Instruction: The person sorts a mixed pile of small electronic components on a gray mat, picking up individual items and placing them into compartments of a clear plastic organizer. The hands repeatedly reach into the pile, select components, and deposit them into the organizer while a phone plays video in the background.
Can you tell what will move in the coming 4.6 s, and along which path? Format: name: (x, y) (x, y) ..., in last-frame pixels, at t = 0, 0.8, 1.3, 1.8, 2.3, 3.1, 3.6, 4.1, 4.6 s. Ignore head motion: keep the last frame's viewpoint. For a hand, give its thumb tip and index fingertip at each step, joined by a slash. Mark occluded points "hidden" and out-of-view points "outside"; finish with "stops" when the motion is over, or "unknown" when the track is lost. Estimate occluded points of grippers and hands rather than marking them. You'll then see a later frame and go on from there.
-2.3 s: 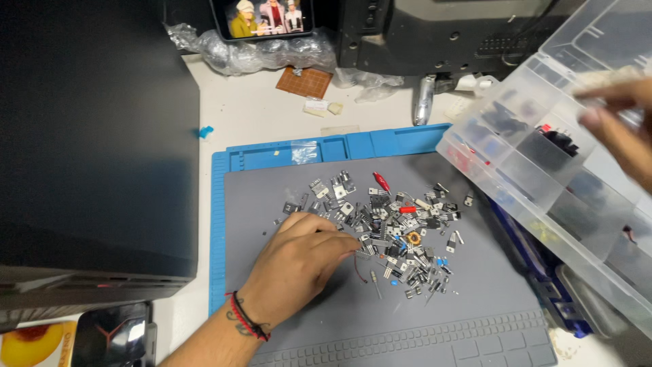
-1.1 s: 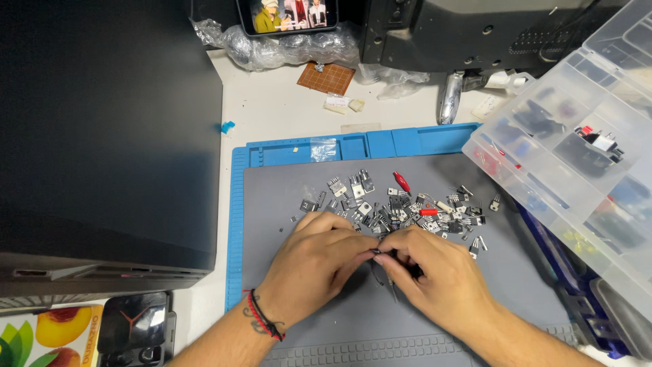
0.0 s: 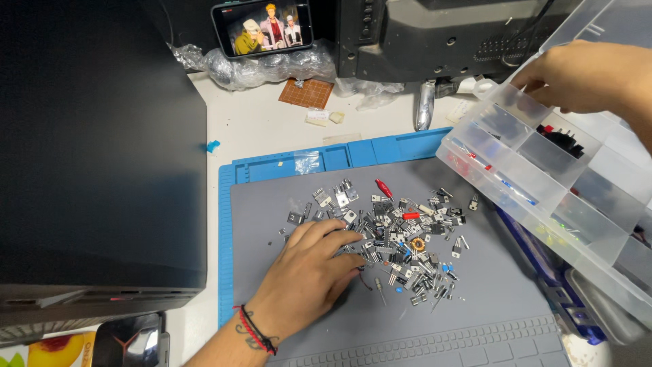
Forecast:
small black switch with white cap: hidden hidden hidden hidden hidden (525, 94) (565, 90) (640, 194) (609, 197)
left hand: (357, 270)/(361, 263) (356, 269)/(360, 260) (355, 267)/(360, 260) (353, 264)/(358, 260) (353, 264)/(358, 260) (351, 260)/(359, 258) (347, 263)/(360, 260) (343, 259)/(361, 261) (342, 259)/(359, 261)
right hand: (540, 94)/(521, 106) (524, 81)/(510, 99) (508, 75)/(513, 94) (516, 81)/(513, 103) (526, 94)/(517, 102) (527, 98)/(520, 97) (566, 91)/(556, 86) (635, 202)/(621, 190) (611, 207)/(599, 190)

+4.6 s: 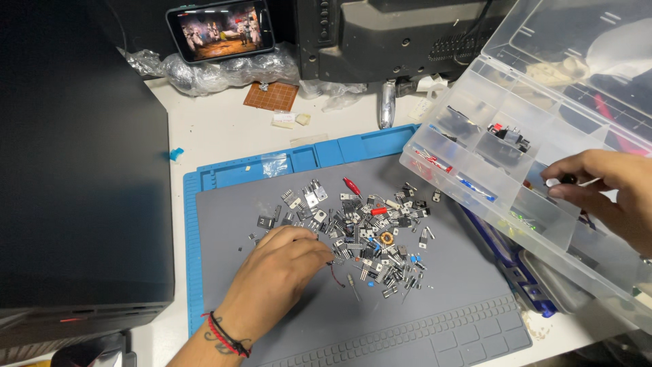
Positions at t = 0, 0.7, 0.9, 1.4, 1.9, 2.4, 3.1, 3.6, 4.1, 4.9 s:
small black switch with white cap: (554, 182) (539, 188) (539, 188) (539, 188) (563, 176) (557, 174) (537, 183) stops
bunch of black transistors: hidden hidden hidden hidden hidden hidden (299, 269) (291, 260) (292, 256) (295, 254)
left hand: (314, 260)/(330, 260) (298, 266)/(329, 259) (305, 262)/(329, 258) (312, 260)/(329, 258) (295, 263)/(328, 255) (304, 261)/(331, 254) (327, 260)/(332, 254) (321, 254)/(318, 234) (331, 259)/(321, 242) (326, 250)/(325, 218)
right hand: (556, 192)/(546, 177) (493, 93)/(490, 96) (493, 85)/(484, 99) (498, 70)/(487, 64) (564, 179)/(554, 174) (562, 180)/(553, 167) (342, 279)/(349, 248) (341, 248)/(333, 238) (341, 261)/(327, 249) (335, 250)/(327, 242)

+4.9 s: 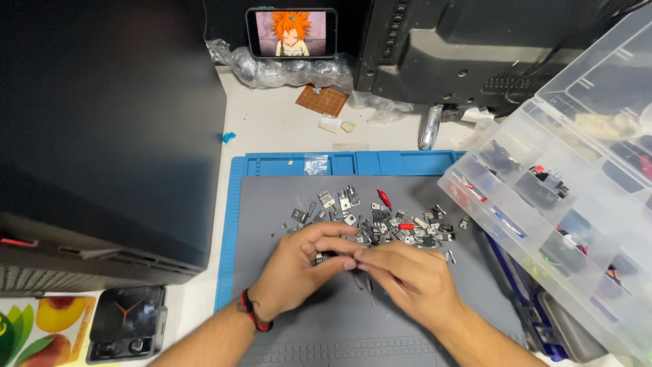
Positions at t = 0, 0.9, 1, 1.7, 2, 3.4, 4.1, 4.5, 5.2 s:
bunch of black transistors: (324, 257) (331, 264) (336, 269) hidden hidden (318, 249) (319, 249) (319, 249) (293, 225)
small black transistor: (356, 259) (367, 263) (372, 267) (372, 256) (370, 259) hidden hidden hidden hidden
left hand: (354, 260)/(357, 231) (366, 270)/(369, 251) (368, 271)/(372, 252) (368, 263)/(371, 247) (366, 261)/(366, 255) (339, 242)/(340, 230) (341, 245)/(339, 221) (340, 243)/(340, 224) (301, 224)/(298, 193)
right hand: (364, 262)/(358, 254) (368, 276)/(373, 268) (367, 277)/(374, 269) (377, 264)/(374, 254) (372, 264)/(373, 257) (585, 294)/(578, 300) (541, 137)/(530, 131) (545, 130)/(533, 136) (403, 273)/(402, 248)

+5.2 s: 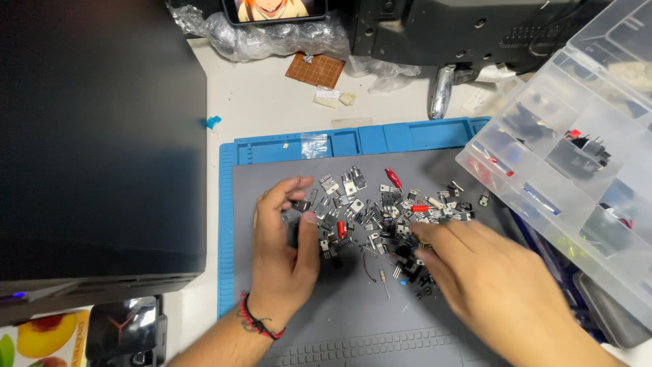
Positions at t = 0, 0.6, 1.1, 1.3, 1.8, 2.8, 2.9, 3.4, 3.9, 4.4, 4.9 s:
left hand: (305, 218)/(298, 183) (267, 212)/(293, 187) (282, 216)/(268, 220) (279, 232)/(289, 226) (336, 232)/(328, 227) (306, 221)/(316, 209) (296, 218)/(305, 204) (333, 234)/(335, 219) (361, 247)/(362, 228) (352, 233)/(363, 221) (354, 233)/(350, 245)
right hand: (422, 261)/(419, 232) (411, 210)/(403, 203) (428, 200)/(422, 189) (435, 203)/(418, 194) (459, 258)/(467, 240) (386, 239)/(386, 225) (386, 239)/(387, 229) (394, 233)/(383, 226) (387, 238)/(390, 231) (391, 242)/(388, 227) (388, 244)/(383, 234)

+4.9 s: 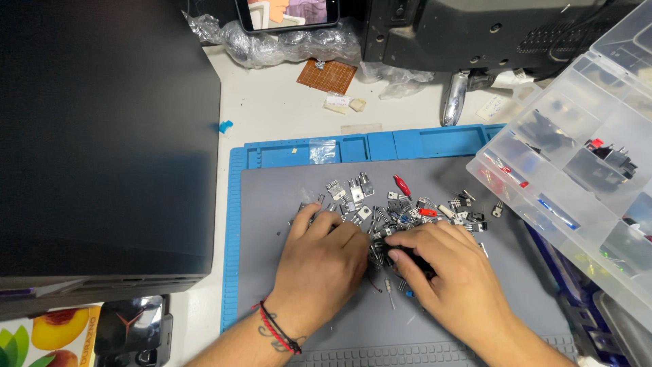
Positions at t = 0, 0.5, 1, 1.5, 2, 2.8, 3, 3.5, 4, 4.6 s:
stack of black metal-tab transistors: hidden hidden hidden (383, 264) (388, 267) (356, 246) (357, 244) (370, 264) (374, 270) (347, 235)
left hand: (360, 241)/(355, 254) (354, 242)/(349, 249) (370, 247)/(372, 232) (380, 271)/(388, 250) (377, 269)/(383, 261) (361, 249)/(360, 241) (361, 250)/(363, 241) (377, 272)/(377, 256) (378, 276)/(385, 266) (350, 242)/(353, 227)
right hand: (395, 254)/(390, 244) (398, 253)/(394, 242) (390, 264)/(391, 257) (390, 277)/(392, 270) (391, 274)/(403, 268) (393, 268)/(389, 251) (391, 271)/(387, 260) (386, 277)/(390, 271) (384, 281)/(402, 277) (392, 267)/(392, 257)

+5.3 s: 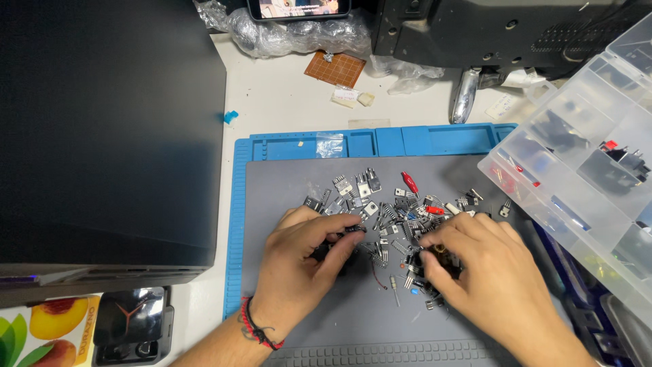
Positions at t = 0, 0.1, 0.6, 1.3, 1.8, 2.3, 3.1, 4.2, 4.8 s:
stack of black metal-tab transistors: (352, 229) (355, 231) (357, 238) (360, 239) (359, 240) (358, 242) (357, 238) hidden hidden
left hand: (358, 236)/(358, 222) (360, 238)/(360, 224) (364, 243)/(365, 230) (368, 245)/(367, 233) (369, 245)/(368, 233) (370, 248)/(369, 238) (365, 243)/(365, 232) (369, 277)/(367, 280) (372, 284)/(362, 283)
right hand: (427, 257)/(425, 249) (422, 260)/(421, 251) (421, 267)/(404, 253) (423, 266)/(405, 256) (422, 267)/(401, 259) (411, 259)/(413, 254) (366, 323)/(363, 322) (386, 284)/(387, 280) (375, 292)/(383, 282)

